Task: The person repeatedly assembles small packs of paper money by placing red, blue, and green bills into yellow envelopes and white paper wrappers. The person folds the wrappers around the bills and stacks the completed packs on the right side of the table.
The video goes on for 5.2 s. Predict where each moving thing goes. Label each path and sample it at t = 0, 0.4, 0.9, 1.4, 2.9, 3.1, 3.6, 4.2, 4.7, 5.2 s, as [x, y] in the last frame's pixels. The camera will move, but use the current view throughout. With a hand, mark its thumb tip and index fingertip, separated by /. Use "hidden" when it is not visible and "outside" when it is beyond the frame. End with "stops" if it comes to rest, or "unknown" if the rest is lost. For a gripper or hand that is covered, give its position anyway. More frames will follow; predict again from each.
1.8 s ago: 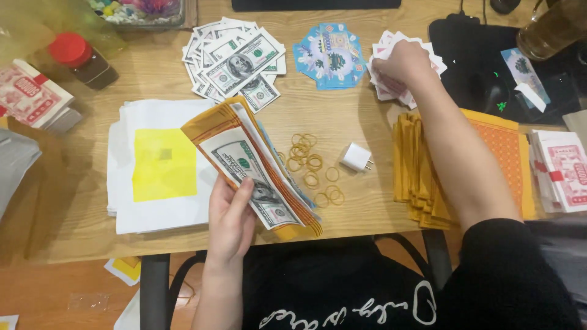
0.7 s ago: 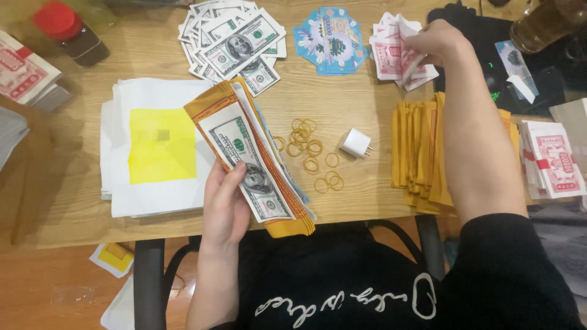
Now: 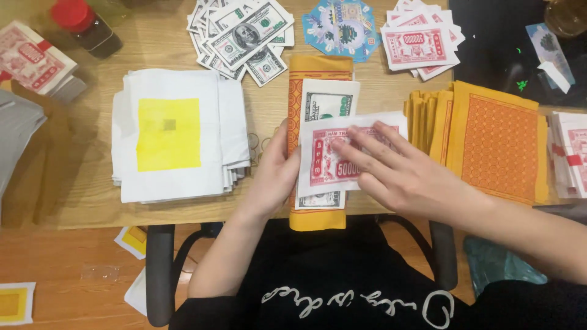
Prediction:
folded orange paper pack with dollar bill: [320, 142] [315, 143] [330, 140] [217, 152] [275, 163] [284, 161] [303, 172] [317, 163] [327, 141] [388, 147]
red paper money note: [353, 153] [355, 146] [340, 166] [243, 172] [291, 178] [296, 175] [314, 193] [331, 182] [348, 179] [366, 176]
yellow rubber band: hidden hidden hidden hidden [322, 120] [323, 126] [337, 167] [351, 178] hidden hidden
left hand: [312, 140]/[314, 116] [317, 140]/[311, 121] [331, 158]/[304, 121] [217, 161]/[218, 135] [269, 162]/[279, 152] [280, 157]/[289, 147] [302, 170]/[304, 161] [321, 176]/[311, 154] [369, 177]/[356, 176] [309, 168]/[312, 172]
right hand: [361, 178]/[379, 181] [367, 173]/[381, 176] [347, 154]/[355, 134] [326, 134]/[325, 123] [335, 131]/[328, 119] [330, 138]/[323, 117] [337, 175]/[326, 172] [348, 186]/[350, 158] [362, 166]/[363, 163] [383, 155]/[397, 132]

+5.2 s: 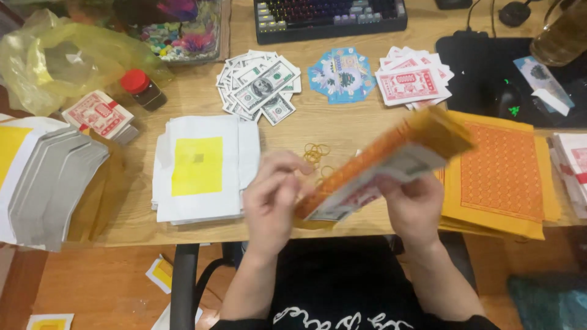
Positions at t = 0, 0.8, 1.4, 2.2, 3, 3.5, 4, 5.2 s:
folded orange paper pack with dollar bill: [381, 170] outside outside outside outside stops
red paper money note: [362, 195] outside outside outside hidden hidden hidden hidden
white paper sheets with yellow square: [197, 166] [197, 166] [197, 166] [197, 166] [197, 166] [197, 166] [204, 160] [290, 172]
orange patterned paper sheets: [495, 172] [495, 172] [495, 172] [495, 172] [495, 172] [495, 172] [495, 172] [489, 153]
left hand: [302, 182]/[306, 185] [338, 207]/[340, 168] [269, 193]/[285, 174] [288, 188]/[298, 172] [298, 175]/[309, 161] [181, 164]/[168, 155] [183, 165]/[169, 156] [271, 168]/[280, 147]
right hand: [376, 176]/[386, 156] outside outside outside outside unknown

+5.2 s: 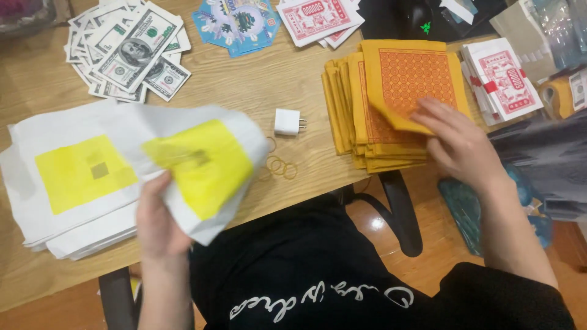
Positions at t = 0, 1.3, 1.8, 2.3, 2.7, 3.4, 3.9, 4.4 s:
white paper sheets with yellow square: [202, 167] [311, 202] [328, 113] [315, 158] [305, 168] [289, 185] [279, 186] [237, 179]
orange patterned paper sheets: [411, 87] [295, 141] [327, 55] [279, 101] [305, 224] [253, 199] [236, 193] [191, 190]
blue paper money note: [238, 21] [238, 21] [238, 21] [238, 21] [238, 21] [238, 21] [220, 21] [189, 22]
left hand: [169, 176]/[176, 141] [271, 139]/[301, 124] [259, 158]/[208, 120] [245, 183]/[258, 168] [206, 232]/[248, 235] [238, 192]/[246, 168] [230, 186]/[238, 164] [175, 179]/[186, 160]
right hand: [431, 136]/[412, 118] [346, 188]/[333, 176] [372, 136]/[376, 112] [359, 163]/[350, 133] [369, 190]/[353, 182] [237, 19]/[253, 32] unknown

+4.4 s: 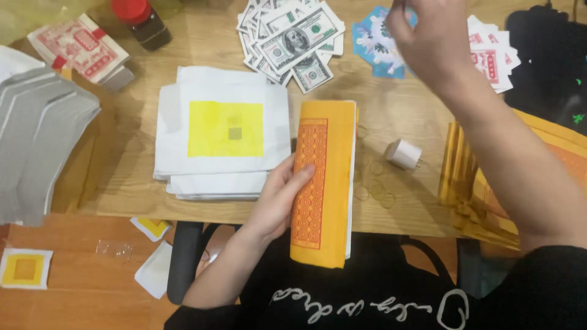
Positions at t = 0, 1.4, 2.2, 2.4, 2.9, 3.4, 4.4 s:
white paper sheets with yellow square: [352, 188] [241, 137] [274, 156] [280, 155] [299, 121] [323, 76] [262, 117]
orange patterned paper sheets: [323, 183] [212, 133] [255, 143] [264, 147] [333, 142] [337, 151] [270, 162]
blue paper money note: [393, 39] [208, 149] [267, 171] [273, 169] [348, 146] [355, 169] [280, 178]
green hundred-dollar paper bill: [299, 39] [283, 44] hidden hidden hidden hidden hidden
red paper money note: [486, 66] [486, 66] [463, 64] [465, 63] [449, 75] [354, 151] [284, 178]
left hand: [313, 168]/[320, 153] [213, 150]/[214, 126] [252, 159]/[253, 133] [258, 161]/[262, 139] [319, 146]/[311, 124] [339, 158]/[324, 134] [260, 165]/[269, 140]
right hand: [403, 4]/[412, 14] [297, 35]/[278, 19] [472, 76]/[469, 52] [477, 97]/[466, 51] [471, 102]/[471, 49] [386, 172]/[362, 140] [364, 143]/[367, 136]

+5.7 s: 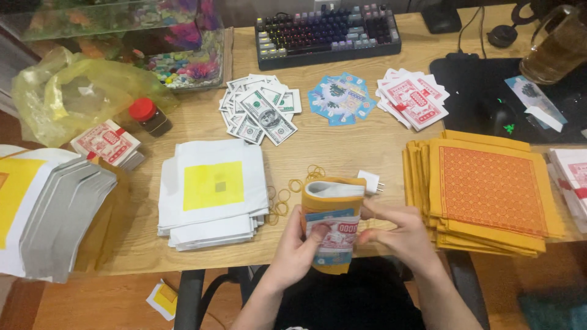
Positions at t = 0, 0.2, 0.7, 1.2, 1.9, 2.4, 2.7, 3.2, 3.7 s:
white paper sheets with yellow square: [332, 190] [351, 197] [295, 218] [383, 130] [443, 146] [492, 145] hidden hidden hidden
orange patterned paper sheets: [333, 222] [348, 217] [321, 204] [356, 198] [397, 202] [440, 213] outside outside outside
blue paper money note: [332, 238] [344, 226] [348, 217] [352, 207] [395, 210] [439, 218] outside outside outside
red paper money note: [336, 235] [347, 236] [341, 195] [352, 209] [394, 211] [444, 217] outside outside outside
yellow rubber band: [353, 235] [347, 237] [345, 220] [343, 204] [390, 210] [439, 215] outside hidden hidden
left hand: [323, 225]/[321, 215] [336, 230]/[316, 205] [330, 249]/[330, 263] [322, 210]/[306, 163] [359, 236]/[352, 205] [407, 247]/[404, 211] [356, 242]/[371, 226] [329, 230]/[344, 219] [331, 230]/[346, 221]
right hand: [355, 242]/[359, 203] [351, 228]/[352, 208] [339, 210]/[333, 199] [361, 196]/[367, 173] [417, 184]/[413, 174] [435, 233]/[427, 213] outside outside outside

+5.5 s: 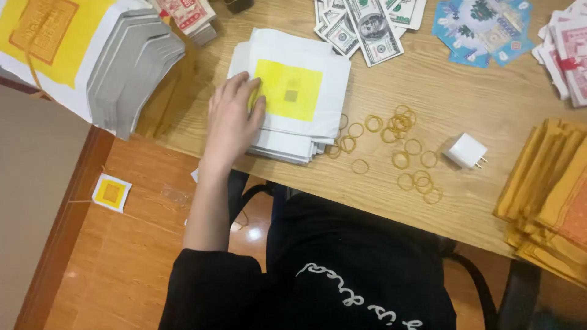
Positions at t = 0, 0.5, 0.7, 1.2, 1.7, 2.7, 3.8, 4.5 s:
white paper sheets with yellow square: [287, 91] [285, 89] [290, 71] [470, 158] [464, 161] [524, 187] [436, 217] [348, 132]
orange patterned paper sheets: [571, 202] [578, 180] [583, 167] outside outside outside [394, 218] [309, 151]
green hundred-dollar paper bill: [371, 26] [371, 26] [371, 26] [371, 26] [371, 26] [371, 26] [371, 26] [360, 8]
left hand: [262, 99]/[260, 80] [268, 121]/[283, 95] [268, 92]/[286, 71] [461, 137]/[458, 136] [454, 147]/[446, 134] [420, 158]/[434, 108] [386, 216]/[409, 199] [306, 149]/[312, 124]

